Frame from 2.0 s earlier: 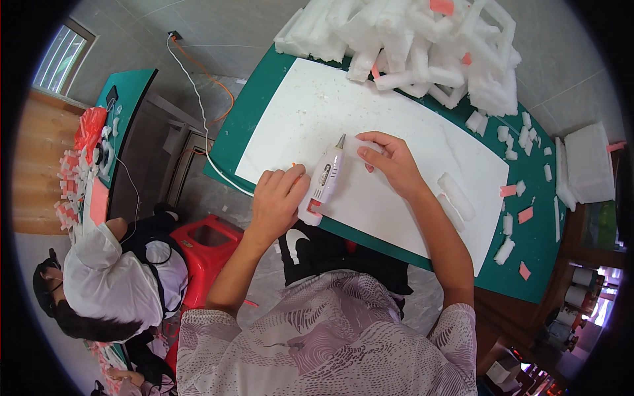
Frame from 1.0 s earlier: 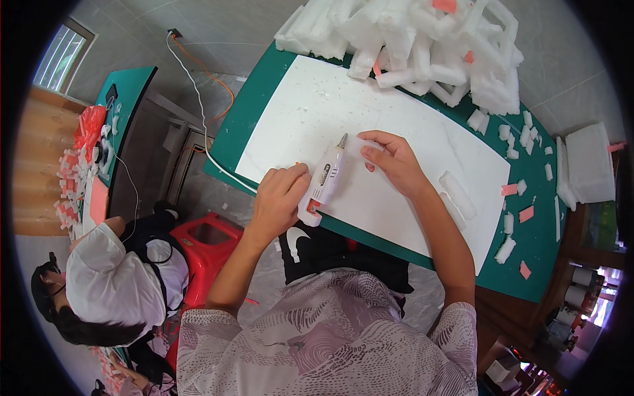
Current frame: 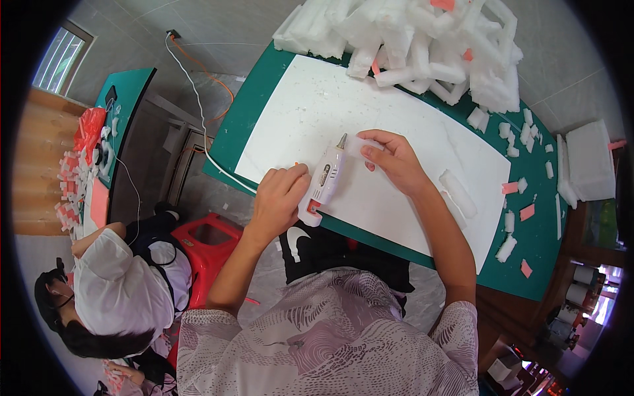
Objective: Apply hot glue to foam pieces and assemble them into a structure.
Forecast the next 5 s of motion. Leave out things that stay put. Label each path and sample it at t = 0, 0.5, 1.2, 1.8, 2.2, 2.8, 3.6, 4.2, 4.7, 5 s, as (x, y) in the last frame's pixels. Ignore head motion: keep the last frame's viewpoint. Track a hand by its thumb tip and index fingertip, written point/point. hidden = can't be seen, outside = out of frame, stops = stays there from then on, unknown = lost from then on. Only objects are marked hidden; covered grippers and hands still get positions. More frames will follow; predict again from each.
white hot glue gun: (323, 179) (325, 183) (327, 184) (323, 189) (326, 187) (288, 160) (303, 130) stops
short white foam piece: (359, 146) (360, 147) (362, 148) (366, 150) (364, 154) (360, 152) (391, 206) (414, 219) (436, 172) (442, 163)
short white foam piece: (373, 148) (372, 148) (371, 149) (376, 149) (373, 153) (368, 152) (399, 220) (415, 238) (472, 226) (479, 220)
left hand: (296, 192)/(305, 177) (297, 192)/(304, 180) (303, 192)/(306, 181) (311, 204)/(306, 186) (312, 203)/(309, 184) (286, 183)/(280, 157) (371, 192)/(384, 170) (398, 238)/(428, 210) (427, 187)/(446, 166) (432, 170)/(451, 157)
right hand: (360, 150)/(351, 139) (363, 149)/(352, 138) (366, 149)/(351, 140) (373, 154)/(359, 134) (375, 159)/(357, 135) (364, 153)/(353, 135) (400, 224)/(395, 210) (418, 244)/(409, 236) (469, 233)/(475, 222) (477, 227)/(484, 220)

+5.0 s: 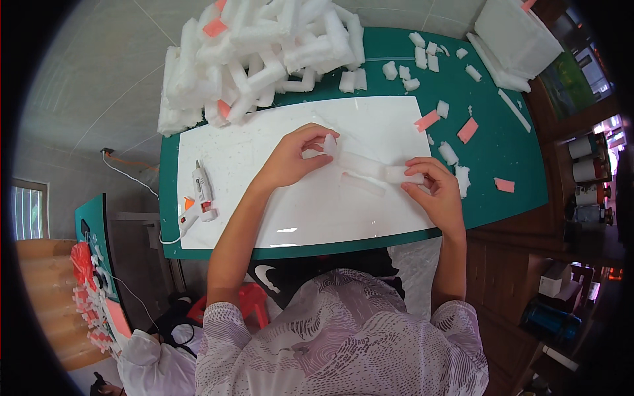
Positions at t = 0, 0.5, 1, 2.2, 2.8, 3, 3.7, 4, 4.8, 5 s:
short white foam piece: (330, 148) (336, 149) (337, 152) (337, 152) (339, 151) (337, 152) (296, 142) stops
short white foam piece: (402, 175) (403, 172) (398, 174) (397, 172) (395, 168) (393, 168) (356, 138) stops
wide white foam strip: (363, 164) (363, 164) (362, 166) (364, 166) (365, 163) (363, 164) (325, 145) stops
left hand: (324, 159)/(335, 136) (328, 159)/(342, 138) (329, 160)/(342, 140) (330, 161)/(342, 140) (332, 160)/(343, 140) (330, 162)/(341, 141) (294, 153)/(299, 129) (293, 153)/(297, 130) (296, 158)/(295, 129) (297, 158)/(296, 130)
right hand: (404, 183)/(407, 172) (405, 180)/(409, 160) (401, 183)/(401, 159) (395, 181)/(398, 157) (391, 178)/(396, 156) (389, 177)/(395, 156) (355, 149)/(354, 129) (354, 150)/(353, 130) (354, 151)/(350, 126) (352, 150)/(348, 126)

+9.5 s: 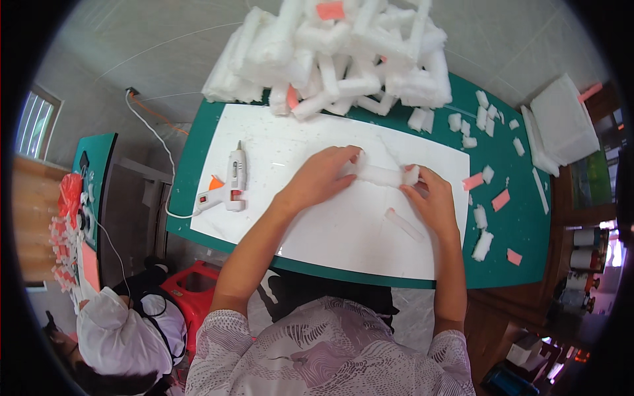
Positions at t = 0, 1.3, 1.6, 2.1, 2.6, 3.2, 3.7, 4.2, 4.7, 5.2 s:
white hot glue gun: (234, 179) (234, 179) (234, 179) (234, 179) (234, 179) (234, 179) (234, 179) (241, 175) (285, 234) (296, 236)
short white foam piece: (361, 163) (360, 161) (357, 157) stops
narrow white foam strip: (404, 224) (404, 224) (404, 224) (396, 222) (378, 252) (361, 274) (333, 274) (352, 218) (345, 210) (339, 214)
left hand: (350, 177)/(354, 152) (351, 183)/(354, 154) (347, 175)/(349, 146) (330, 176)/(337, 141) (359, 251)/(372, 241) (345, 277)/(347, 272) (287, 257)/(288, 249) (224, 195)/(225, 172) (266, 248)/(262, 227) (268, 254)/(274, 231)
right hand: (402, 186)/(408, 168) (404, 191)/(411, 161) (411, 185)/(419, 168) (395, 233)/(408, 220) (389, 253)/(386, 239) (374, 270)/(369, 262) (344, 270)/(335, 259) (353, 209)/(335, 202) (339, 212)/(346, 184) (332, 215)/(334, 191)

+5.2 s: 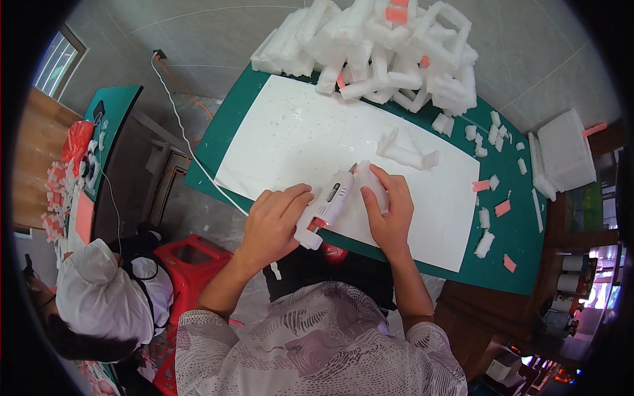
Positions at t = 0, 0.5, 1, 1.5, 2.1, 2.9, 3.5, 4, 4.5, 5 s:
white hot glue gun: (328, 203) (329, 204) (334, 206) (334, 208) (313, 204) (329, 201) (347, 154) (359, 157) (358, 160) (357, 162)
narrow white foam strip: (373, 186) (372, 188) (373, 190) (372, 192) (411, 194) (424, 193) (426, 202) (427, 210) stops
left hand: (294, 219)/(308, 194) (305, 221)/(308, 195) (302, 221)/(311, 197) (300, 217)/(306, 198) (278, 212)/(294, 196) (307, 213)/(313, 193) (315, 164)/(332, 147) (322, 164)/(344, 147) stops
right hand: (363, 189)/(370, 167) (363, 190)/(368, 168) (364, 192)/(370, 170) (364, 193)/(368, 173) (406, 195)/(407, 177) (421, 204)/(424, 183) (383, 153)/(399, 126) (373, 151)/(380, 134) stops

